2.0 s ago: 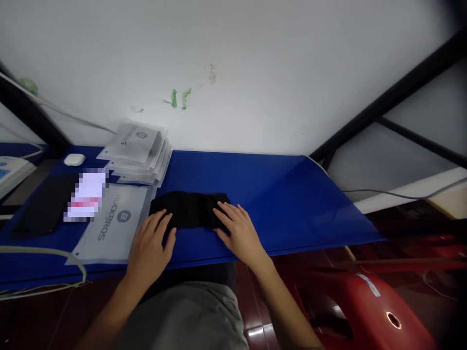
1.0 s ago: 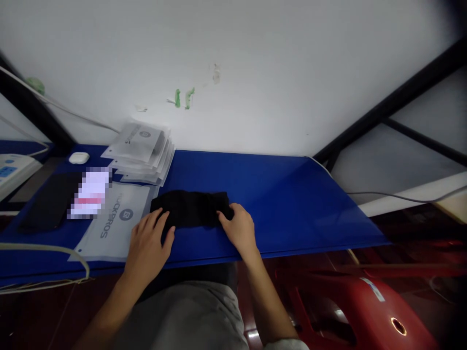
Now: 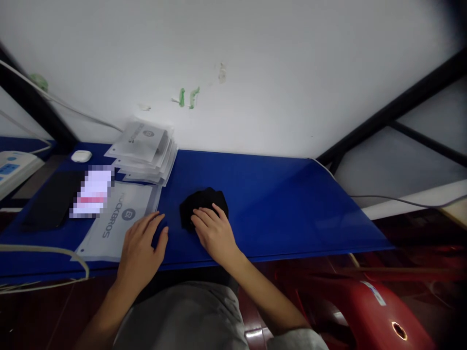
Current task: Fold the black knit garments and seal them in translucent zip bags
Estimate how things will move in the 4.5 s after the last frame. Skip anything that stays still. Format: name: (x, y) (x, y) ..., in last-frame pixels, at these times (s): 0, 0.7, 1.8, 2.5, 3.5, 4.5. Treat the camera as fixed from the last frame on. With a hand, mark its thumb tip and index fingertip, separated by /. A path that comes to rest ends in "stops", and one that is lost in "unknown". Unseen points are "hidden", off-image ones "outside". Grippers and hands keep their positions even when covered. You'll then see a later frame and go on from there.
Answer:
black knit garment: (204, 206) (198, 212) (195, 208) (235, 206) (232, 212) (248, 210)
translucent zip bag with logo: (120, 221) (120, 221) (123, 219) (157, 226) (208, 181) (211, 187)
left hand: (166, 228)/(166, 216) (167, 228)/(169, 214) (155, 225)/(150, 217) (180, 238)/(184, 235) (204, 188)/(208, 190) (204, 192)/(203, 195)
right hand: (197, 223)/(187, 220) (190, 215)/(208, 196) (184, 214)/(191, 195) (227, 211)/(234, 193) (225, 217)/(227, 197) (217, 207)/(212, 203)

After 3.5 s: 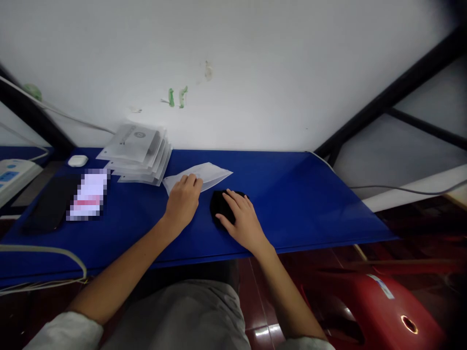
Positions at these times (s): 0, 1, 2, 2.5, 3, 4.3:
black knit garment: (225, 207) (240, 204) (215, 212) (215, 216) (214, 217) (211, 210)
left hand: (195, 185)/(200, 187) (196, 189)/(196, 192) (198, 191)/(197, 191) (196, 189)/(197, 188) (195, 188)/(197, 187) (198, 193)/(198, 197)
right hand: (218, 213)/(219, 193) (210, 204)/(206, 200) (207, 229)/(211, 205) (209, 242)/(212, 205) (229, 233)/(210, 208) (217, 217)/(204, 214)

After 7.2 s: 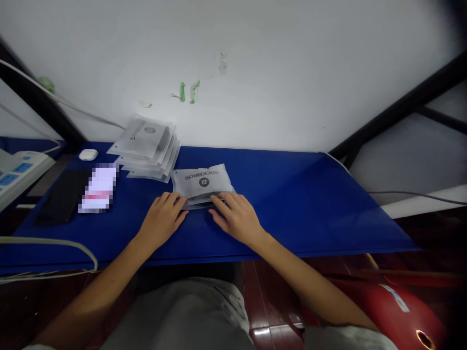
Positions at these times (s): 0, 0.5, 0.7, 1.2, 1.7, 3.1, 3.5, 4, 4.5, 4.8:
translucent zip bag with logo: (203, 185) (202, 183) (199, 183) (199, 194) (195, 190) (212, 190) (205, 189) (199, 191) (189, 186) (191, 185)
left hand: (186, 208)/(187, 199) (177, 202)/(184, 201) (180, 197)/(186, 197) (170, 188)/(179, 190) (170, 191)/(172, 185) (166, 195)/(171, 197) (170, 194)/(174, 193) (168, 194)/(173, 196) (155, 196)/(159, 196) (158, 202)/(163, 203)
right hand: (211, 211)/(209, 199) (206, 209)/(208, 196) (211, 199)/(210, 197) (213, 195)/(210, 192) (218, 188)/(213, 193) (174, 195)/(175, 197) (190, 192)/(189, 193) (192, 194)/(189, 195) (221, 186)/(218, 186) (229, 185)/(225, 184)

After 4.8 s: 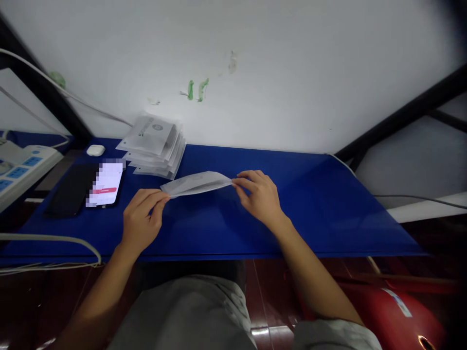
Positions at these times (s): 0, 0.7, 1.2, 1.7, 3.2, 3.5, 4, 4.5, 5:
translucent zip bag with logo: (198, 183) (205, 200) (204, 197) (206, 193) (221, 197) (229, 189) (244, 168) (248, 161) (249, 160)
left hand: (166, 199)/(171, 200) (189, 213)/(184, 191) (200, 216)/(198, 195) (203, 221)/(203, 198) (196, 211)/(193, 197) stops
right hand: (235, 184)/(231, 183) (205, 212)/(207, 188) (207, 207)/(211, 186) (202, 194)/(201, 180) (207, 221)/(212, 199) (213, 210)/(218, 191) (229, 181)/(235, 169) (233, 172)/(238, 162) (236, 170)/(241, 159)

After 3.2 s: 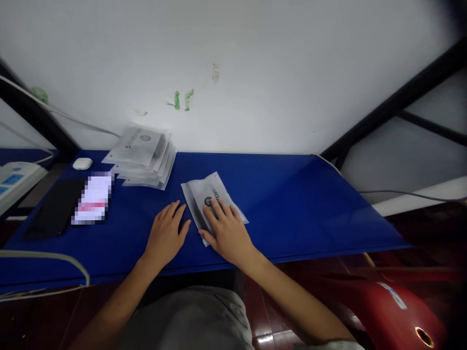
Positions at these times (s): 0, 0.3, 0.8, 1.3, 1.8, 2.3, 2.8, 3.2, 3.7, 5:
translucent zip bag with logo: (212, 204) (219, 196) (233, 174) (237, 167) stops
translucent zip bag with dark contents: (136, 145) (136, 145) (136, 145) (136, 145) (136, 145) (136, 145) (136, 145) (136, 145) (138, 147) (197, 206)
left hand: (188, 220)/(185, 205) (189, 221)/(186, 207) (188, 221)/(187, 207) (189, 221)/(187, 207) (189, 220)/(187, 207) (189, 219)/(188, 206) (147, 178)/(140, 167) (119, 161)/(99, 154) (112, 158)/(118, 159) (165, 204)/(169, 203)
right hand: (200, 229)/(203, 207) (205, 218)/(210, 198) (220, 187)/(225, 174) (224, 178)/(229, 167) (227, 176)/(231, 165) (223, 174)/(226, 163) (181, 169)/(179, 164) (166, 153)/(166, 157) (163, 150)/(167, 160) (211, 220)/(214, 225)

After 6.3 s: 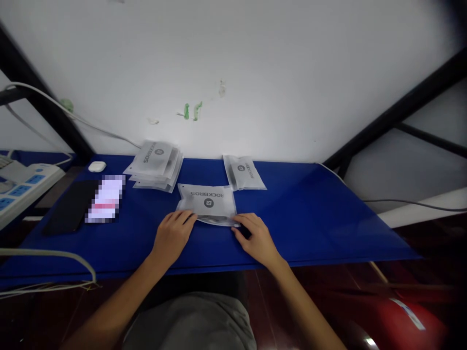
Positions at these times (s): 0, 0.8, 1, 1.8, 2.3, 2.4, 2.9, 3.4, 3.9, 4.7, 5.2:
translucent zip bag with dark contents: (207, 204) (205, 204) (202, 203) (201, 205) (200, 203) (200, 203) (197, 204) (196, 204) (197, 205) (201, 207) (203, 206)
left hand: (190, 220)/(198, 217) (187, 217)/(195, 213) (203, 222)/(209, 214) (229, 224)/(229, 226) (228, 223)/(227, 225) (228, 223)/(227, 226) (213, 224)/(214, 224) (215, 224)/(215, 222) (209, 224)/(210, 225) (188, 224)/(192, 224) (178, 226)/(182, 225)

